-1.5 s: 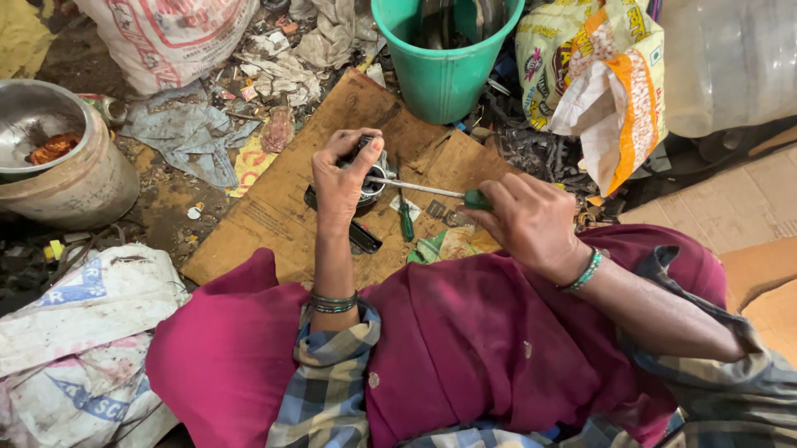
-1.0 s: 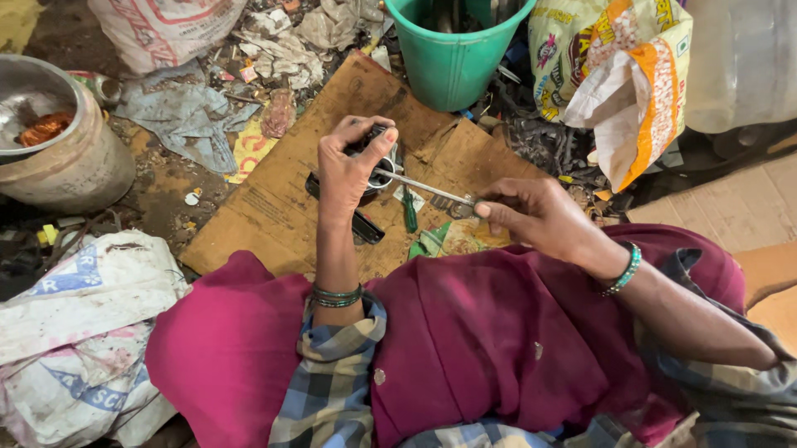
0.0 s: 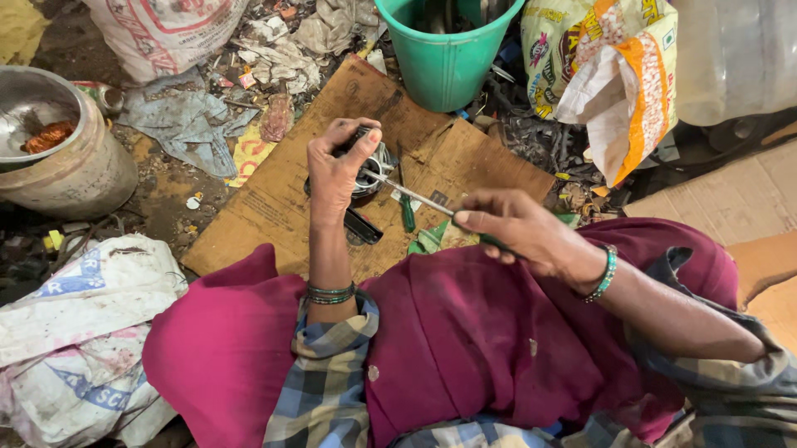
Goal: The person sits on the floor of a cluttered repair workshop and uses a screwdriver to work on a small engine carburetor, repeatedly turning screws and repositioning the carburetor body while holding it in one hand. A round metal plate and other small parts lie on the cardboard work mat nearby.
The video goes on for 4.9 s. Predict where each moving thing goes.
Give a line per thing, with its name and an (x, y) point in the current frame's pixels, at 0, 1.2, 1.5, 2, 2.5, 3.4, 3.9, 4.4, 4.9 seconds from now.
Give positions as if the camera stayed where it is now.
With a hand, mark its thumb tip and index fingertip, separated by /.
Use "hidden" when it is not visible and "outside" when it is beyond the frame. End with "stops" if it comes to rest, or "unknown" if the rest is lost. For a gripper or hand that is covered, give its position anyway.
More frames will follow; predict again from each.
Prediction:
long green-handled screwdriver: (446, 212) (442, 213) (438, 206) (444, 210) (441, 205) (441, 202) (441, 210) (438, 197) (442, 205)
right hand: (460, 218)/(451, 223) (455, 227)/(441, 216) (477, 237)/(444, 201) (465, 207)/(452, 220) (454, 231)/(456, 203) (466, 229)/(452, 207) (458, 211)/(453, 215) (454, 217)/(457, 197) (460, 205)/(464, 197)

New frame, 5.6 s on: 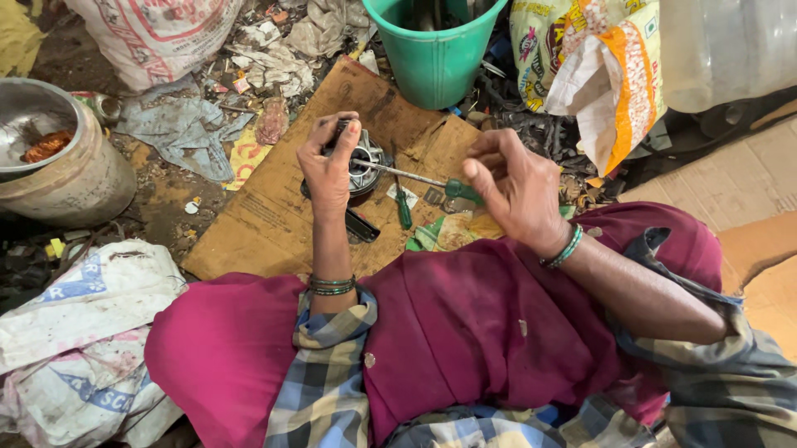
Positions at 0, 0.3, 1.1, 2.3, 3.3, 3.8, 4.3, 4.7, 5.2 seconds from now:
small metal carburetor: (352, 149) (357, 151) (352, 148) (359, 149) (322, 139) (336, 141) (339, 142) (344, 142) (349, 142)
left hand: (356, 126)/(354, 120) (362, 127)/(360, 122) (352, 124)/(351, 118) (361, 125)/(360, 120) (281, 135)/(309, 106) (328, 124)/(329, 99) (338, 124)/(333, 102) (350, 123)/(343, 102) (356, 122)/(350, 104)
right hand: (462, 168)/(475, 154) (448, 195)/(472, 213) (447, 210)/(445, 191) (448, 203)/(464, 188) (473, 217)/(481, 192) (471, 215)/(477, 189) (480, 215)/(467, 179) stops

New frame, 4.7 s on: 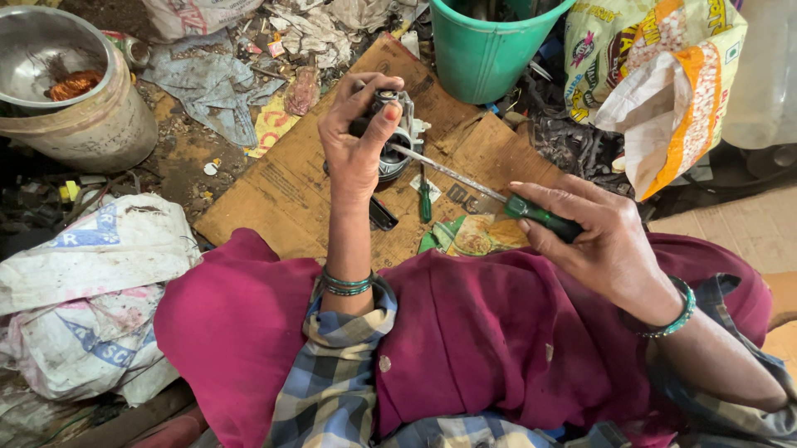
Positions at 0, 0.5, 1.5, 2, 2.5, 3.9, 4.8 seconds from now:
small metal carburetor: (390, 128) (396, 129) (404, 140) (395, 144) (393, 136) (402, 146) (397, 143)
long green-handled screwdriver: (487, 192) (489, 193) (483, 195) (470, 197) (478, 186) (473, 200) (470, 201)
left hand: (401, 109)/(396, 86) (407, 109)/(402, 89) (418, 118)/(417, 109) (410, 121)/(409, 118) (405, 112)/(403, 109) (416, 125)/(415, 119) (410, 120)/(409, 116)
right hand: (525, 229)/(517, 186) (524, 230)/(517, 186) (507, 212)/(497, 197) (491, 223)/(488, 191) (521, 180)/(498, 170) (498, 202)/(495, 219) (493, 210)/(488, 206)

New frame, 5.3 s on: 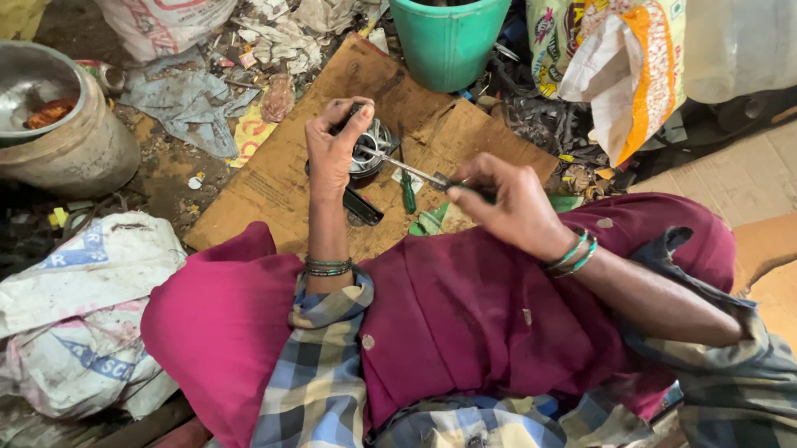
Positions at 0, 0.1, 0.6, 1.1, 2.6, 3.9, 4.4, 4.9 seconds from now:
right hand: (457, 192)/(455, 179) (470, 180)/(456, 174) (450, 210)/(456, 188) (471, 195)/(451, 172) (447, 198)/(478, 192) (452, 181)/(472, 163) (453, 190)/(478, 175) (449, 189)/(476, 159)

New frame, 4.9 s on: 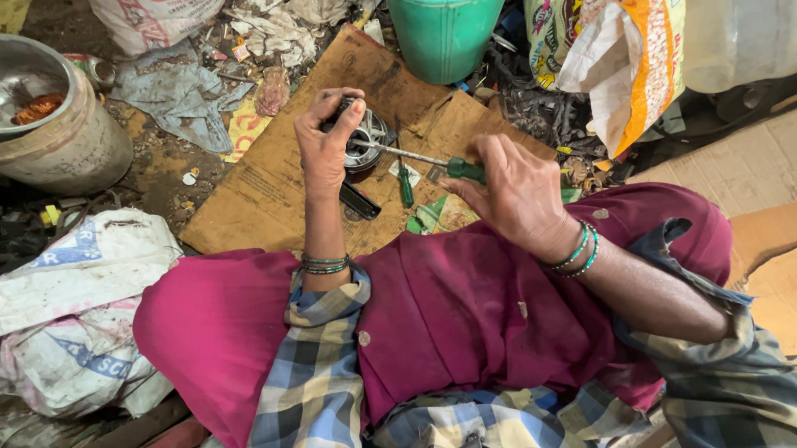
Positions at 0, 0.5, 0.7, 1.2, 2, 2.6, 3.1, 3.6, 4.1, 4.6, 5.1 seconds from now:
small metal carburetor: (354, 129) (352, 125) (349, 122) (347, 120) (437, 144) (455, 146) (477, 154) (491, 136) (466, 136) (351, 106) (340, 106)
long green-handled screwdriver: (438, 162) (436, 157) (436, 152) (441, 152) (472, 109) (482, 115) (487, 104) (490, 92) (488, 114) (465, 115) (466, 149)
left hand: (361, 106)/(359, 99) (349, 98)/(348, 92) (335, 95)/(338, 85) (328, 98)/(337, 86) (435, 119)/(445, 111) (452, 109)/(471, 105) (478, 121)/(491, 100) (452, 114)/(458, 75) (444, 110)/(460, 108) (320, 76)/(335, 74) (305, 84)/(318, 81)
right hand: (448, 184)/(475, 153) (447, 180)/(464, 155) (453, 175)/(468, 148) (459, 176)/(475, 150) (478, 140)/(468, 152) (480, 149)/(480, 155) (492, 151)/(489, 155) (492, 143)/(488, 143) (481, 148)/(477, 153) (499, 158)/(502, 115) (487, 185)/(486, 153)

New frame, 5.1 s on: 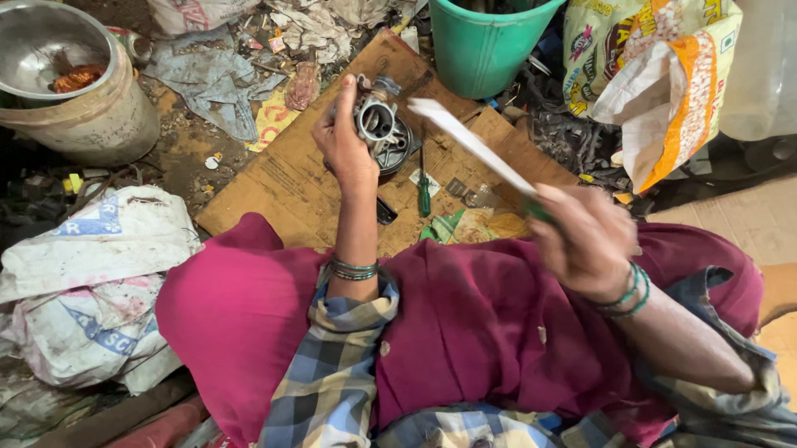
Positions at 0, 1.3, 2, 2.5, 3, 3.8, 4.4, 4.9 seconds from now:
small metal carburetor: (376, 111) (385, 114) (363, 119) (379, 127) (386, 133) (406, 161) (394, 149) (390, 138)
long green-handled screwdriver: (506, 171) (560, 171) (468, 184) (469, 185) (470, 181) (502, 188) (481, 214) (505, 190)
left hand: (346, 85)/(358, 84) (355, 86)/(369, 93) (322, 79)/(350, 82) (350, 80)/(368, 85) (372, 82)/(381, 100) (413, 131)/(406, 139) (397, 114)/(399, 130) (379, 95)/(385, 112)
right hand: (520, 208)/(527, 177) (534, 205)/(536, 174) (499, 223)/(490, 188) (498, 222)/(489, 186) (497, 214)/(489, 180) (529, 220)/(507, 182) (522, 238)/(500, 208) (540, 214)/(526, 181)

